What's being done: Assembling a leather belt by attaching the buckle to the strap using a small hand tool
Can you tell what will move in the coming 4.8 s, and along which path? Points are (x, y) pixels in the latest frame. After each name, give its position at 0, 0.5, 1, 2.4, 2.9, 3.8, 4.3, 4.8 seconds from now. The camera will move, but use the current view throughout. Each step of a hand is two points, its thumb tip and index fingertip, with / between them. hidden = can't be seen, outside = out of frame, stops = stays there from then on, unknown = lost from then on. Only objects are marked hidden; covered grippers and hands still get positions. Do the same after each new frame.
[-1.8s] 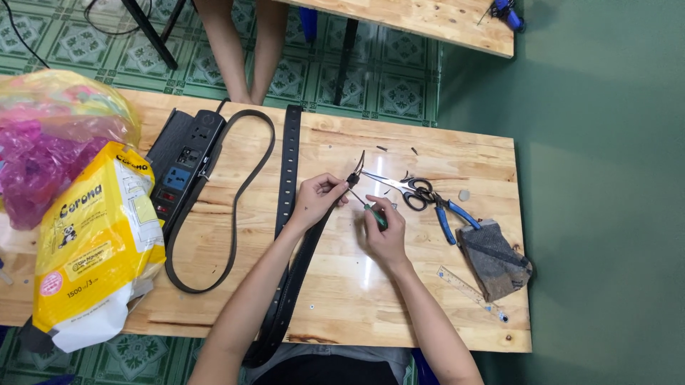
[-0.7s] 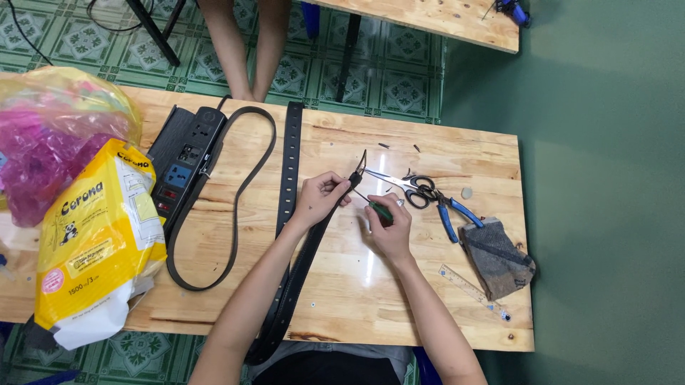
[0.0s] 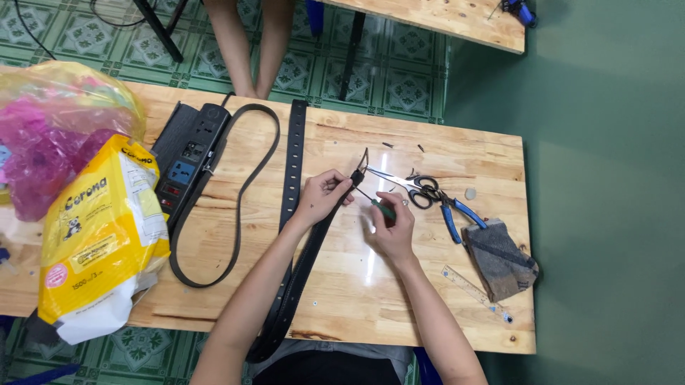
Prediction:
right hand: (373, 205)/(375, 193) (372, 208)/(373, 194) (375, 206)/(376, 193) (376, 207)/(383, 185) (383, 204)/(389, 183) (391, 200)/(387, 187) (384, 200)/(382, 191) (381, 201)/(381, 194)

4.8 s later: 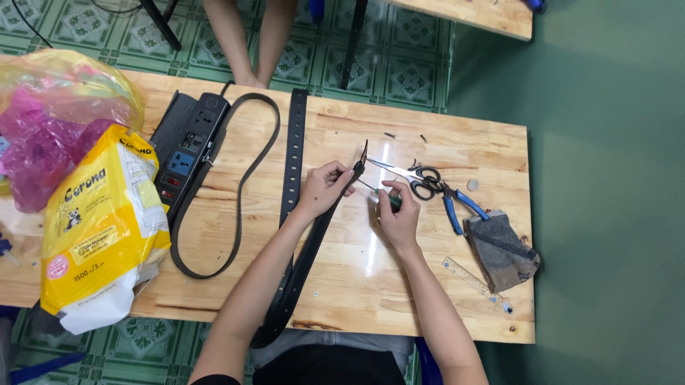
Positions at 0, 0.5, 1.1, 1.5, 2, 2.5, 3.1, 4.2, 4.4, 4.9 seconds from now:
small green-handled screwdriver: (382, 194) (381, 193) (381, 193) (383, 195) (379, 193) (376, 195) (375, 195) (377, 196) (376, 195) (400, 190)
right hand: (383, 191)/(383, 184) (383, 190)/(384, 183) (379, 194)/(389, 178) (384, 195)/(391, 179) (386, 195)/(384, 183) (378, 198)/(387, 181) (377, 200)/(376, 189) (377, 199)/(381, 185) (375, 199)/(376, 185) (398, 190)/(398, 182)

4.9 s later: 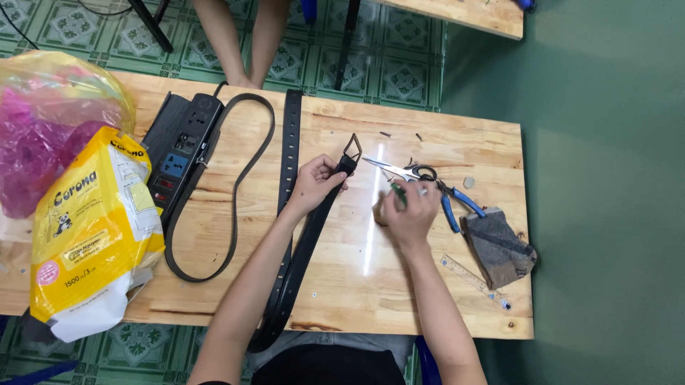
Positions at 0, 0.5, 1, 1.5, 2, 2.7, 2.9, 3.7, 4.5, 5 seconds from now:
black leather belt strap: (299, 263) (297, 263) (304, 270) (308, 272) (309, 275) (311, 271) (310, 268) (308, 271) stops
metal buckle with black leather tab: (350, 155) (349, 156) (364, 166) (370, 174) (377, 178) (379, 176) stops
small green-handled screwdriver: (397, 189) (418, 188) (420, 196) stops
left hand: (345, 175)/(341, 171) (347, 175)/(341, 172) (356, 185)/(350, 180) (360, 191)/(359, 187) (363, 196)/(364, 194) (365, 188)/(367, 192) (360, 183)/(361, 186) (366, 186)/(367, 185) (363, 186)/(366, 188) (366, 188)/(369, 191)
right hand: (395, 190)/(395, 182) (418, 194)/(422, 187) (373, 197)/(369, 192) (364, 193)/(364, 191) (370, 198)/(371, 196) (371, 195)/(371, 194) (365, 197)/(368, 192) (369, 192)/(375, 188) (369, 196)/(363, 189) (367, 192)/(368, 182)

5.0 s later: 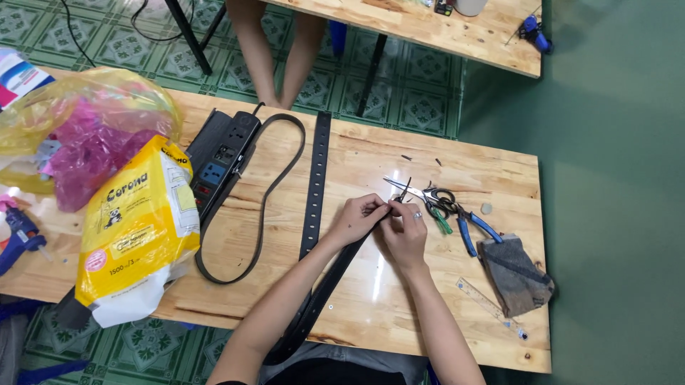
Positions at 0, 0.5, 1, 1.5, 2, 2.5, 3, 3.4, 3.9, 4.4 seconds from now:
metal buckle with black leather tab: (402, 192) (396, 189) (397, 191) (389, 191) (389, 189) (391, 193) (388, 194) (392, 201) (397, 200) (400, 200)
small green-handled screwdriver: (439, 218) (439, 218) (439, 218) (444, 216) (449, 215) (439, 213) (421, 214) (436, 235) stops
right hand: (389, 211)/(390, 201) (391, 209)/(392, 206) (392, 210)/(393, 205) (445, 205)/(448, 201) (447, 210)/(448, 199) (446, 215)/(447, 200) (440, 209)/(438, 203) (390, 217)/(399, 195) (399, 210)/(404, 201) (404, 214)/(409, 203)

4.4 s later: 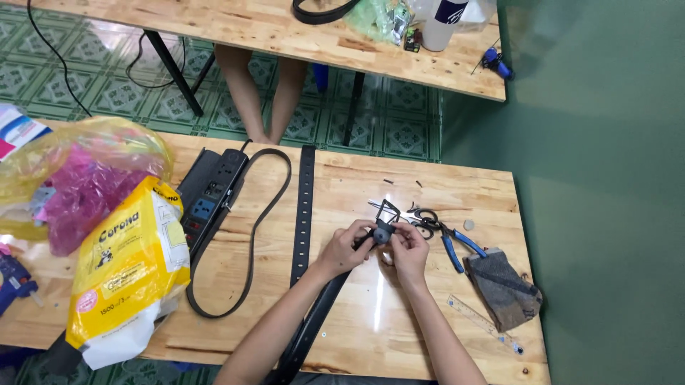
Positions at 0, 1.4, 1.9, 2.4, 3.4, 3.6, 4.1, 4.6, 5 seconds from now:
metal buckle with black leather tab: (385, 222) (385, 224) (390, 222) (412, 219) (391, 227) (391, 228) (370, 236) (376, 227) (376, 228)
left hand: (371, 240)/(376, 229) (368, 238)/(375, 215) (366, 232)/(363, 219) (376, 244)/(380, 235) (371, 258)/(357, 249) (358, 258)/(353, 251) (357, 237)/(357, 233) (371, 240)/(370, 240) (372, 235)/(376, 237)
right hand: (391, 236)/(395, 225) (382, 238)/(387, 229) (393, 236)/(398, 228) (415, 231)/(422, 223) (396, 238)/(397, 227) (395, 237)/(397, 228) (376, 245)/(372, 234) (371, 238)/(373, 231) (373, 239)/(382, 223)

